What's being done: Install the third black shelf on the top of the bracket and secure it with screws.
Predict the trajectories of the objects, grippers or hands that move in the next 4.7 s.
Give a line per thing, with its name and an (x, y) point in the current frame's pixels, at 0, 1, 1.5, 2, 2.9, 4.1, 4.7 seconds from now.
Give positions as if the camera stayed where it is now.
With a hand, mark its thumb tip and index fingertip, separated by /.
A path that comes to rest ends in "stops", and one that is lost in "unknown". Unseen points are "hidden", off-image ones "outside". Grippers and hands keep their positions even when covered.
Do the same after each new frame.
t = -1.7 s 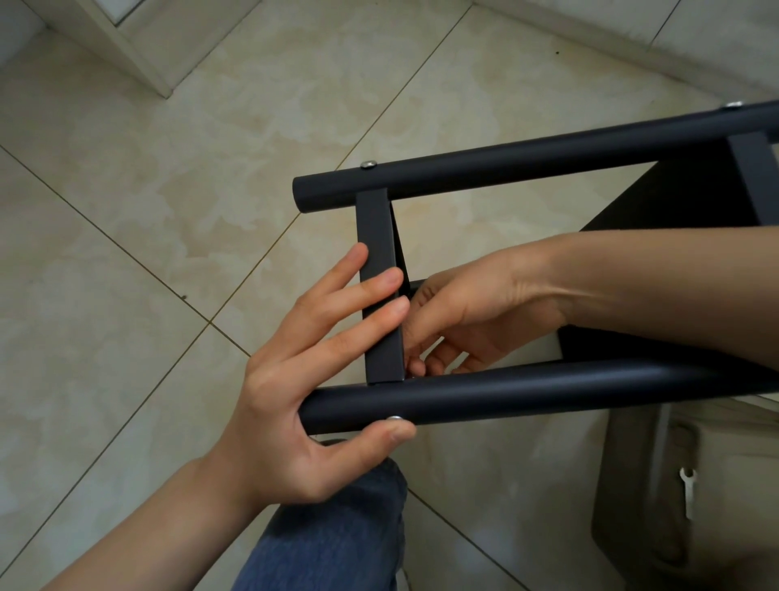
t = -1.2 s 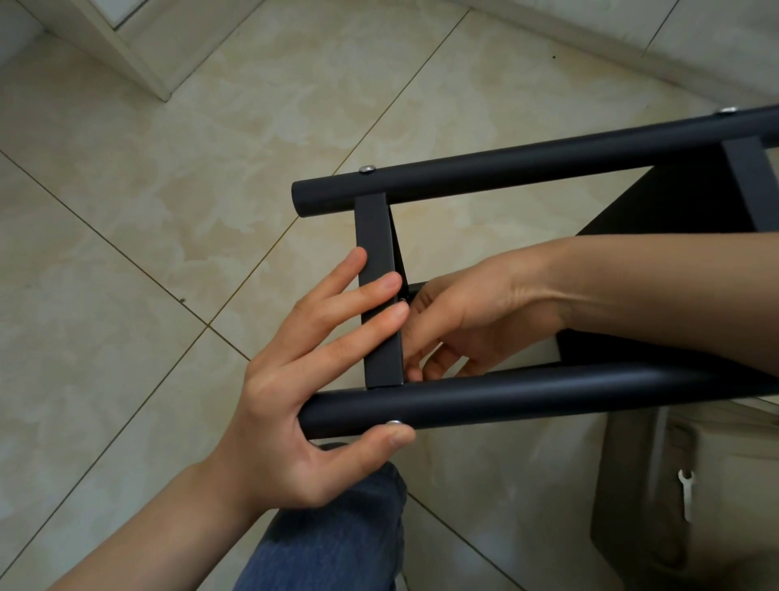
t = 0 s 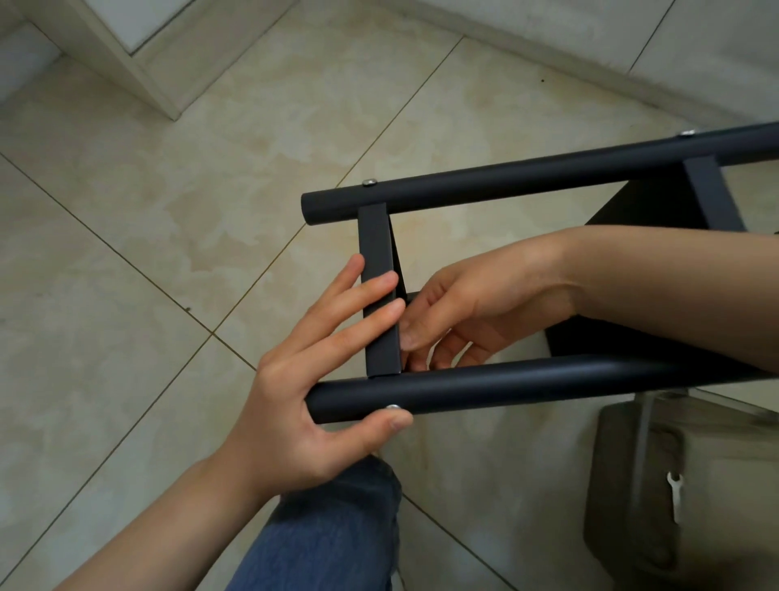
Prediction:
black three-tier shelving unit: (633, 274) (752, 317) (756, 287) outside hidden hidden hidden
left hand: (415, 388)/(396, 300) (407, 410)/(382, 380) (444, 335)/(335, 287) (453, 77)/(406, 62) unknown
right hand: (398, 356)/(393, 381) (516, 400)/(457, 355) (611, 329)/(514, 303) (716, 125)/(596, 113) unknown

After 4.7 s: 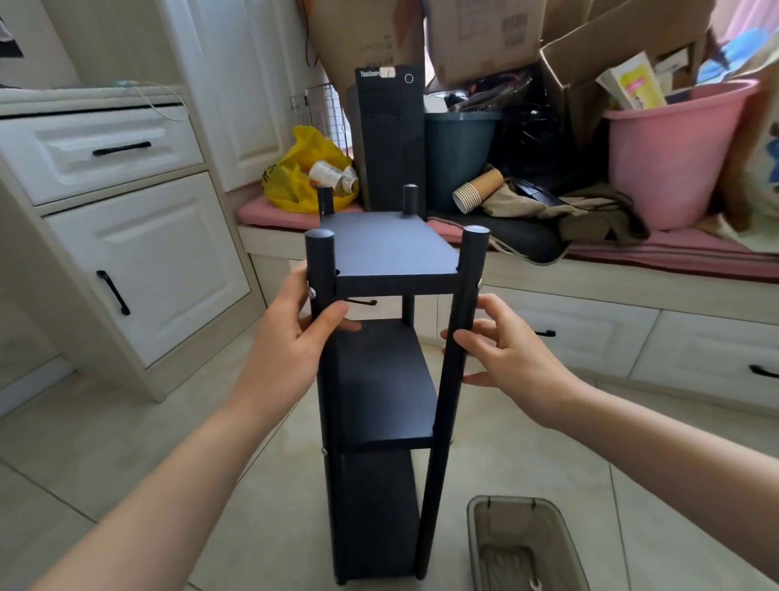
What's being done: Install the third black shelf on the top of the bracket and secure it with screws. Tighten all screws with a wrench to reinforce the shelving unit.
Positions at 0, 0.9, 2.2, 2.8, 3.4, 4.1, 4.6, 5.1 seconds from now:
black three-tier shelving unit: (380, 390) (410, 397) (450, 406) (489, 403) (517, 413) (523, 414) (510, 408) (489, 409)
translucent brown plastic bin: (523, 548) (523, 548) (523, 548) (523, 548) (523, 548) outside outside outside
left hand: (341, 297)/(344, 260) (415, 342)/(405, 319) (506, 370)/(503, 355) (516, 361)/(517, 347) (534, 370)/(532, 356) (545, 373)/(547, 362) (526, 366)/(528, 354) (518, 370)/(513, 358)
right hand: (456, 328)/(450, 306) (458, 308)/(459, 282) (484, 282)/(490, 250) (577, 445)/(572, 433) outside outside outside (574, 522)/(580, 531)

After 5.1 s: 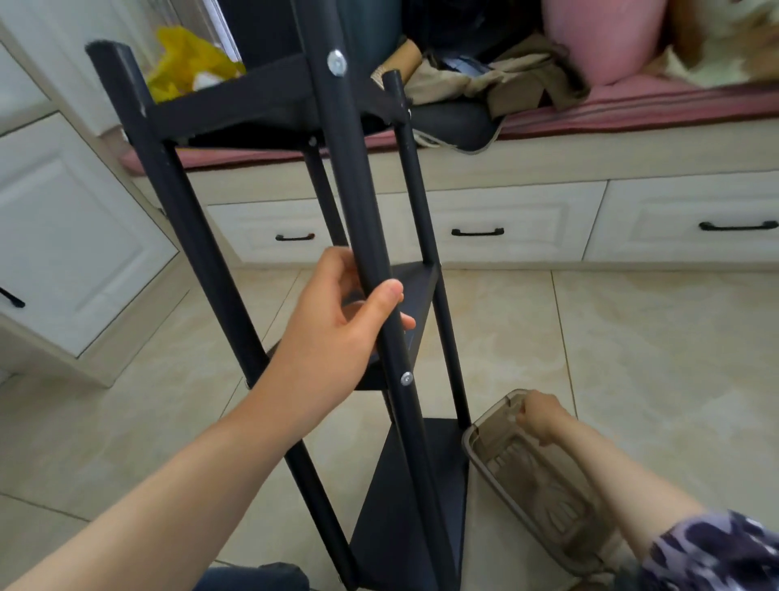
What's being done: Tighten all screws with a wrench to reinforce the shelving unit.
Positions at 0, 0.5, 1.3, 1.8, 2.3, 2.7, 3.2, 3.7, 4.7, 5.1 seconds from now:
black three-tier shelving unit: (365, 335) (324, 339) (274, 325) (287, 358) (319, 352) (339, 351) (346, 354) (344, 357) (337, 361) (334, 356)
small silver wrench: hidden (429, 307) (188, 154) (169, 151) (228, 140) (253, 143) (248, 159) (214, 133) (205, 135) (202, 136)
translucent brown plastic bin: (550, 485) (446, 503) stops
left hand: (394, 279)/(388, 266) (332, 256)/(312, 240) (261, 270)/(243, 253) (255, 287)/(240, 274) (320, 276)/(302, 267) (312, 259)/(301, 254) (280, 260)/(265, 272) (273, 270)/(252, 281) (265, 273)/(248, 285) (262, 272)/(248, 282)
right hand: (523, 412)/(526, 420) (456, 299)/(457, 309) (281, 191)/(274, 202) (274, 202)/(265, 220) (320, 173)/(308, 187) (319, 190)/(314, 202) (308, 202)/(297, 224) (279, 170)/(270, 200) (251, 151)/(238, 174) (265, 172)/(270, 211)

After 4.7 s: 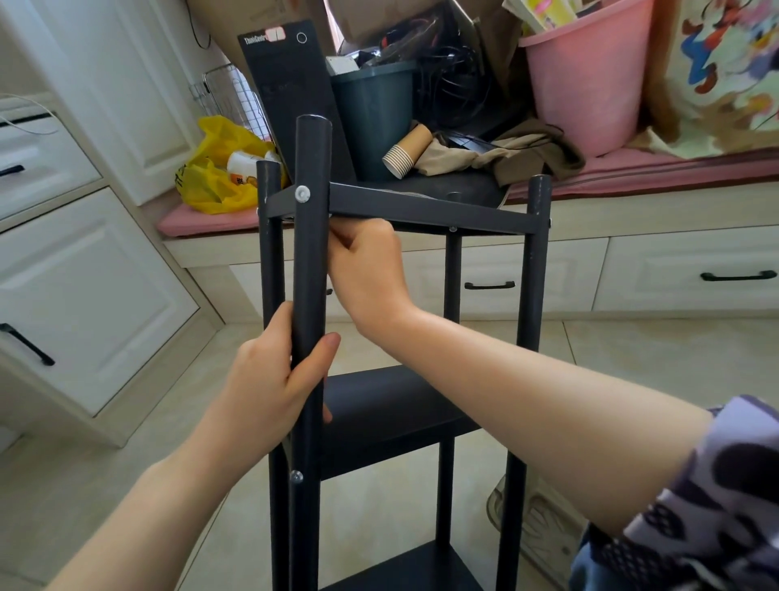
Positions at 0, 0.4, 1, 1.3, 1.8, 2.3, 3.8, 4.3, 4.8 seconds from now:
black three-tier shelving unit: (396, 414) (393, 410) (391, 409) (388, 412) (384, 413) (385, 409) (379, 410) stops
small silver wrench: (338, 231) (334, 233) (332, 225) (325, 226) (328, 229) (331, 232) (314, 241) (424, 292) (513, 265)
left hand: (330, 333)/(315, 344) (328, 332)/(316, 342) (323, 333)/(311, 344) (320, 333)/(314, 338) (319, 334)/(308, 345) (313, 333)/(301, 346) (313, 331)/(306, 340) (304, 333)/(293, 339) (317, 349)/(293, 339)
right hand: (319, 230)/(306, 248) (332, 247)/(338, 280) (328, 236)/(324, 269) (322, 238)/(308, 265) (316, 231)/(303, 251) (329, 247)/(336, 283) (310, 255)/(306, 287) (423, 300)/(421, 325) (502, 279)/(489, 297)

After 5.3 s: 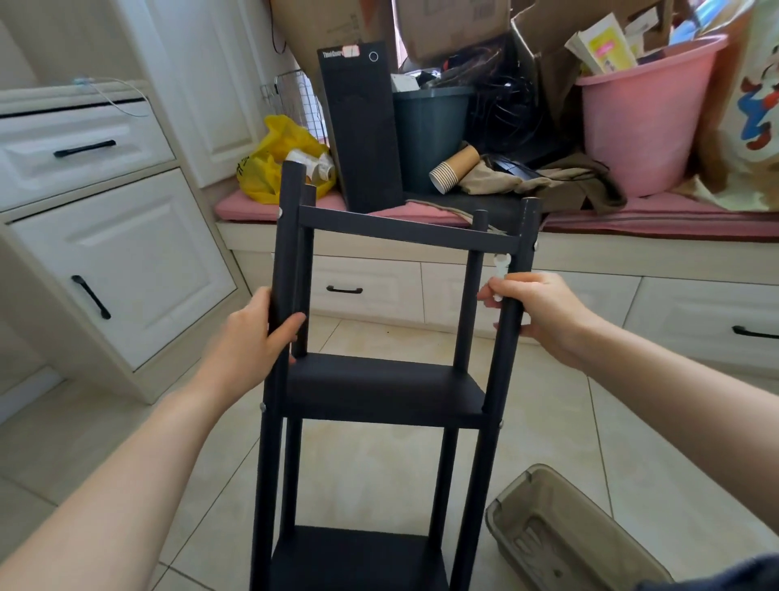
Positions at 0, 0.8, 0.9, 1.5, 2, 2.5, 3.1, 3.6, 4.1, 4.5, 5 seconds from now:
black three-tier shelving unit: (380, 390) (389, 387) (398, 385) (424, 361) (395, 356) (389, 353) (421, 384) (455, 391) (468, 410) (460, 419) (451, 423)
small silver wrench: (502, 273) (460, 279) (464, 273) (454, 261) (385, 244) (385, 245) (413, 242) (434, 237) (459, 240) (440, 253) (414, 240)
left hand: (300, 312)/(290, 308) (289, 320)/(282, 315) (297, 317)/(289, 310) (329, 319)/(310, 302) (451, 369)/(447, 330) (449, 347)/(443, 332) (486, 371)/(481, 354) (452, 349)/(445, 328) (445, 359)/(440, 333) (414, 372)/(411, 342) (404, 380)/(406, 351)
right hand: (486, 280)/(477, 300) (457, 291)/(461, 324) (460, 287)/(465, 320) (451, 272)/(455, 303) (386, 258)/(385, 283) (383, 261)/(376, 281) (411, 259)/(401, 278) (427, 255)/(417, 282) (453, 256)/(446, 290) (444, 265)/(422, 285) (416, 246)/(395, 263)

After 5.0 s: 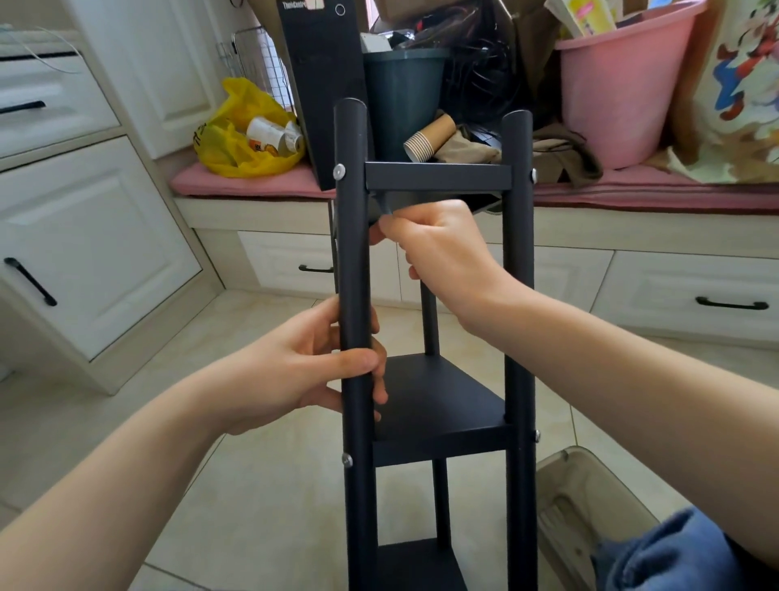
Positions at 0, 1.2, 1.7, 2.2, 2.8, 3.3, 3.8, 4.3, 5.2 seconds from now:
small silver wrench: (386, 210) (368, 210) (394, 210) (388, 208) (370, 209) (389, 213) (389, 206) (381, 212) (408, 218)
right hand: (388, 217)/(365, 236) (364, 222)/(358, 253) (394, 226)/(392, 257) (386, 217)/(379, 249) (362, 216)/(370, 250) (389, 226)/(393, 262) (389, 215)/(390, 253) (374, 221)/(367, 253) (407, 231)/(400, 267)

